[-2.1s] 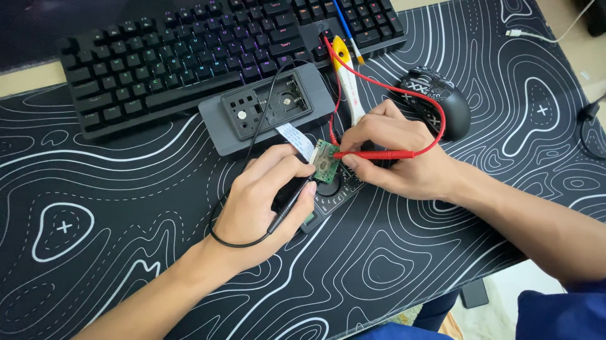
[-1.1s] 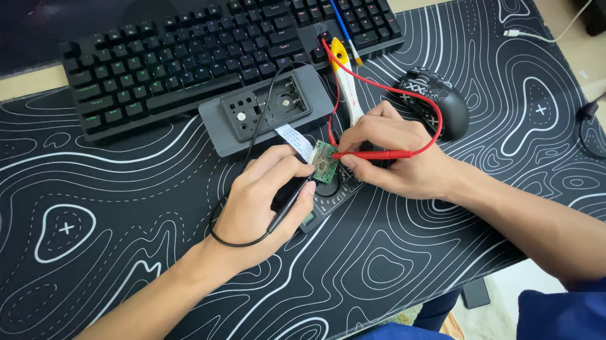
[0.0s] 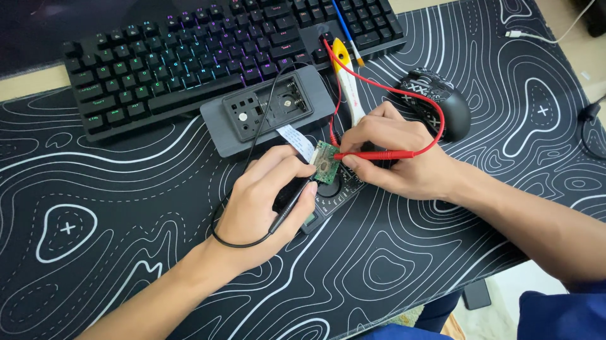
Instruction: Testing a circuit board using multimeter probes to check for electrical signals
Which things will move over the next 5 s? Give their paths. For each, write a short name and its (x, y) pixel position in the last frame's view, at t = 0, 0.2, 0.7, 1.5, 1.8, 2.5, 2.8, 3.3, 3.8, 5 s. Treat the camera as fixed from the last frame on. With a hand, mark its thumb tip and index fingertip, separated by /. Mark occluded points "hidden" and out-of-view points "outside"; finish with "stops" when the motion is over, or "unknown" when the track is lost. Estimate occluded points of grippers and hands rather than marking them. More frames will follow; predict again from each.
right hand: (344, 162)/(343, 154) (344, 161)/(343, 153) (344, 156)/(347, 156) (346, 158)/(343, 151) (346, 157)/(343, 150) (345, 156)/(347, 151) (344, 162)/(344, 154) (343, 168)/(342, 162) (341, 172)/(343, 169) (342, 174)/(340, 170)

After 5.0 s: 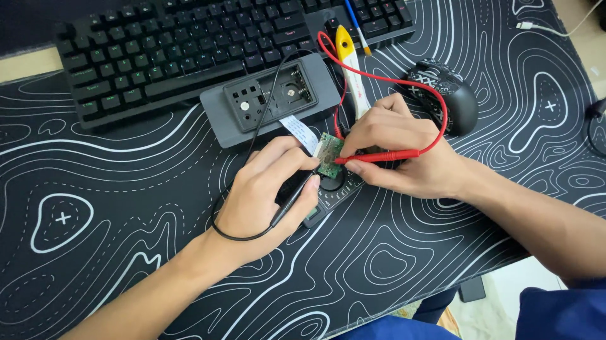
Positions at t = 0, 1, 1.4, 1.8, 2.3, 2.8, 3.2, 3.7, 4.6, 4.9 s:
red multimeter probe: (378, 157) (383, 142) (381, 136) (379, 139) (378, 140) (379, 140) (376, 152) (381, 125) (375, 153) (379, 146)
right hand: (346, 167)/(344, 163) (351, 151)/(352, 145) (350, 149)/(350, 136) (347, 152)/(348, 139) (347, 152)/(348, 140) (347, 148)/(348, 139) (345, 157)/(346, 149) (352, 135)/(349, 131) (346, 165)/(342, 154) (348, 157)/(345, 144)

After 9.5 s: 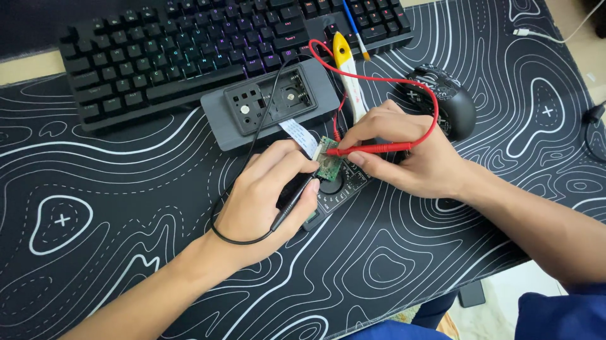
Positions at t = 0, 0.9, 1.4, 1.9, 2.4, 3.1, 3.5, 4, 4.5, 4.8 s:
right hand: (350, 159)/(341, 150) (354, 156)/(341, 144) (356, 159)/(342, 148) (363, 155)/(352, 150) stops

